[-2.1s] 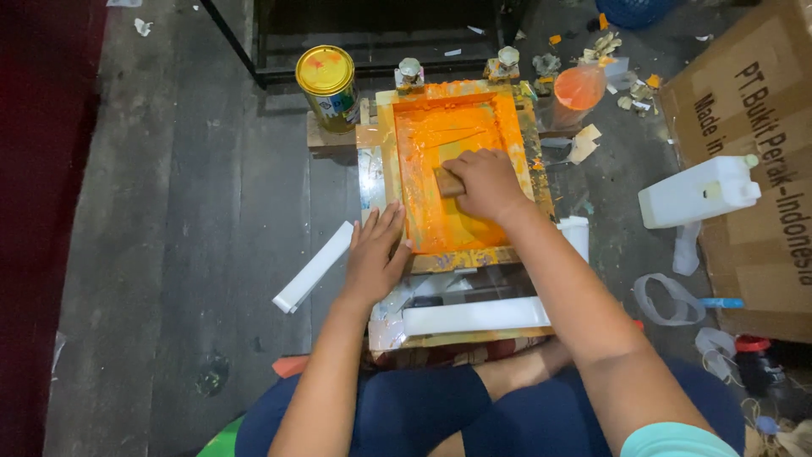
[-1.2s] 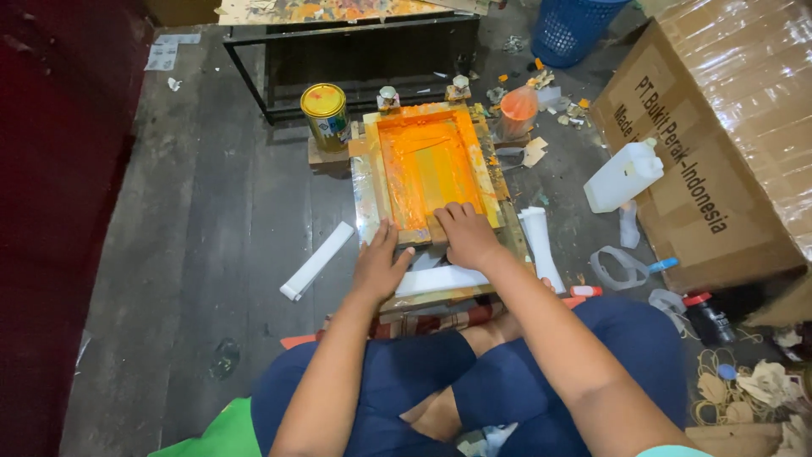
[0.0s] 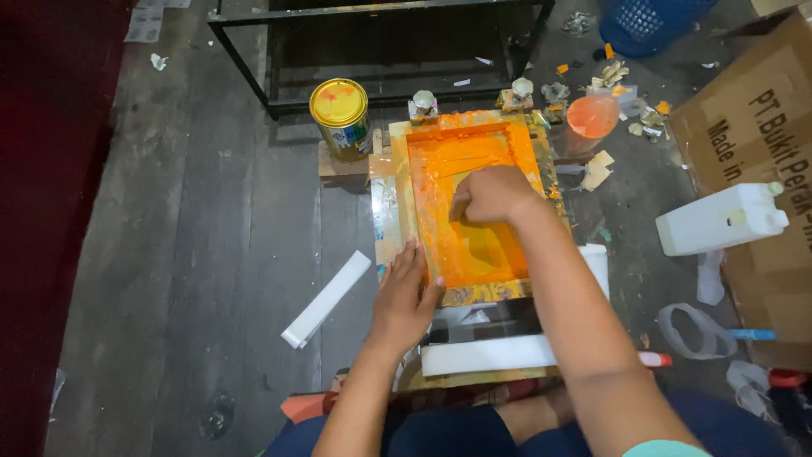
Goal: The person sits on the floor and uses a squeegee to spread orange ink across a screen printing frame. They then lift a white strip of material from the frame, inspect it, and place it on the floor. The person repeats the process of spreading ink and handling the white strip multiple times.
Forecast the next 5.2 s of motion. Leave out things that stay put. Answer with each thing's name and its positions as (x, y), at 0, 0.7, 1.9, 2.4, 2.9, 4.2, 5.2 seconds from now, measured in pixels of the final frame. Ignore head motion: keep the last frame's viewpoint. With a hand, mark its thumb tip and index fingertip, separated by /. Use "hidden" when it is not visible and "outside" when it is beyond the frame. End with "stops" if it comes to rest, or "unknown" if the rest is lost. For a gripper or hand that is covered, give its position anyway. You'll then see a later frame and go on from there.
wooden squeegee: (459, 207) (470, 283) (462, 191) (463, 236) (472, 272) (456, 212) (472, 283)
left hand: (442, 278)/(421, 247) (438, 319)/(417, 279) (443, 281)/(416, 243) (448, 325)/(417, 276) (452, 340)/(418, 294) (443, 298)/(412, 252) (455, 336)/(419, 288)
right hand: (475, 215)/(455, 210) (493, 299)/(464, 271) (482, 193)/(470, 197) (479, 259)/(459, 224) (494, 295)/(470, 264) (467, 219)/(461, 216) (489, 296)/(468, 267)

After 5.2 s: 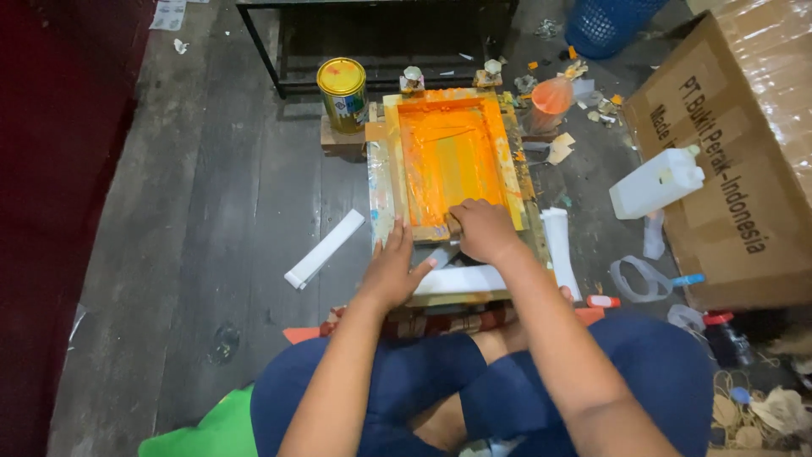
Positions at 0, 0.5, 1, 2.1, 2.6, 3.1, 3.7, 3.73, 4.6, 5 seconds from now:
wooden squeegee: (454, 226) (445, 162) (441, 171) (458, 203) (439, 159) (440, 192) (453, 232) (453, 232) (441, 153) (438, 167)
left hand: (438, 258)/(409, 226) (431, 222)/(407, 196) (424, 235)/(402, 202) (431, 239)/(407, 208) (421, 225)/(403, 194) (420, 231)/(400, 200) (430, 254)/(405, 221) (432, 255)/(406, 222) (434, 235)/(408, 198) (433, 235)/(406, 202)
right hand: (469, 235)/(451, 214) (452, 165)/(446, 166) (446, 175)/(442, 174) (473, 204)/(457, 202) (444, 150)/(447, 162) (458, 206)/(437, 182) (466, 251)/(451, 215) (466, 250)/(451, 215) (449, 152)/(448, 160) (450, 175)/(438, 166)

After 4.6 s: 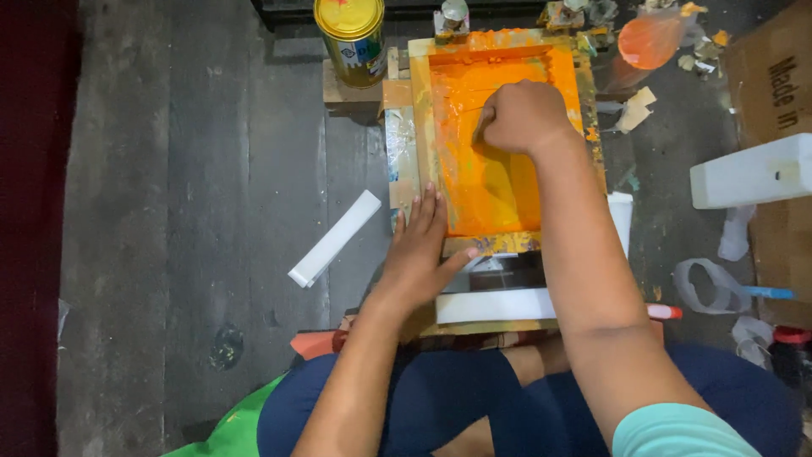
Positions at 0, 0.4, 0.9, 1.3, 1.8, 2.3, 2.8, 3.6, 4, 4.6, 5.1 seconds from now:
wooden squeegee: (485, 124) (481, 147) (500, 229) (499, 228) (495, 140) (487, 161) (546, 232) (558, 215) (568, 209) (611, 161) (608, 163)
orange-inked screen printing frame: (497, 142) (497, 142) (497, 142) (497, 142) (497, 142) (497, 142) (497, 142) (504, 141) (503, 140) (518, 128) (522, 127)
translucent white strip: hidden hidden hidden hidden hidden hidden hidden hidden (633, 325) (633, 325) (626, 307)
left hand: (474, 250)/(441, 193) (474, 253)/(438, 200) (475, 269)/(440, 211) (479, 273)/(443, 217) (474, 239)/(444, 192) (473, 244)/(442, 194) (465, 269)/(437, 221) (451, 258)/(428, 218) (480, 273)/(469, 279) (534, 307)/(515, 261) (513, 282)/(509, 270)
right hand: (496, 125)/(493, 134) (497, 161)/(480, 145) (517, 250)/(496, 221) (518, 246)/(496, 217) (515, 153)/(496, 147) (504, 177)/(488, 163) (565, 246)/(538, 220) (547, 244)/(547, 193) (546, 239)/(548, 204) (575, 212)/(598, 183) (571, 216)/(593, 185)

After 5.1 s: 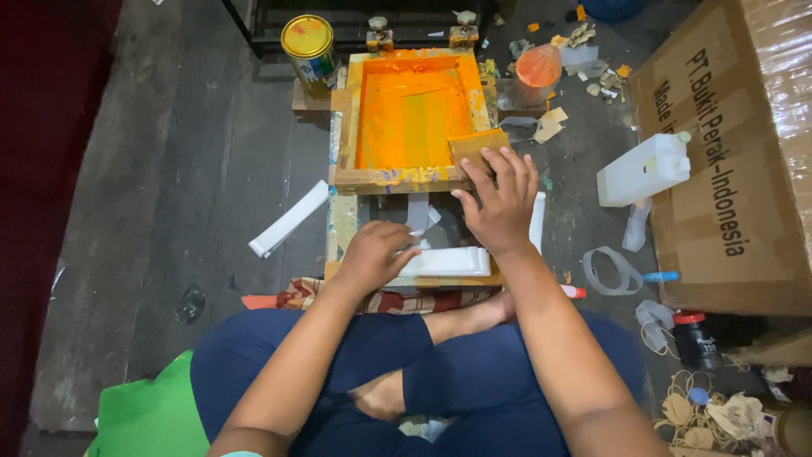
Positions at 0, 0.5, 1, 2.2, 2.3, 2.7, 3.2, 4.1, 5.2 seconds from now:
wooden squeegee: (478, 149) (474, 163) (463, 190) (474, 187) stops
translucent white strip: (417, 212) (384, 220) (355, 198) (422, 223) (430, 232) (421, 212) (388, 192) (383, 183) (388, 183)
left hand: (418, 250)/(416, 241) (350, 226)/(349, 200) (340, 221)/(328, 202) (383, 231)/(383, 215) (390, 237)/(390, 219) (384, 232)/(384, 217) (348, 218)/(351, 204) (367, 218)/(363, 196) (374, 218)/(370, 216)
right hand: (455, 191)/(464, 164) (457, 202)/(464, 172) (454, 222)/(441, 190) (402, 257)/(398, 212) (399, 243)/(389, 206) (421, 226)/(410, 211) (455, 211)/(445, 199) (473, 203)/(464, 192) (472, 220)/(464, 206)

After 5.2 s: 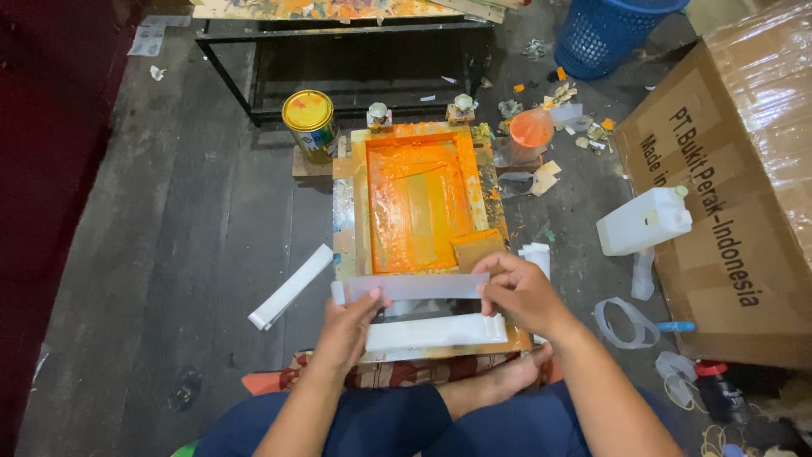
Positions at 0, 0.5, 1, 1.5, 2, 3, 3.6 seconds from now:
translucent white strip: (411, 287) (419, 280) (422, 278) (430, 275) (440, 281) (437, 297) (397, 284)
left hand: (381, 292)/(376, 287) (353, 284)/(353, 280) (344, 293)/(353, 288) (363, 291)/(355, 274) (368, 293)/(361, 276) (369, 304)/(368, 282) (330, 293)/(329, 276)
right hand: (483, 289)/(472, 273) (490, 277)/(485, 270) (486, 273)/(486, 263) (493, 270)/(489, 241) (466, 290)/(448, 266) (438, 294)/(425, 278) (467, 270)/(451, 259)

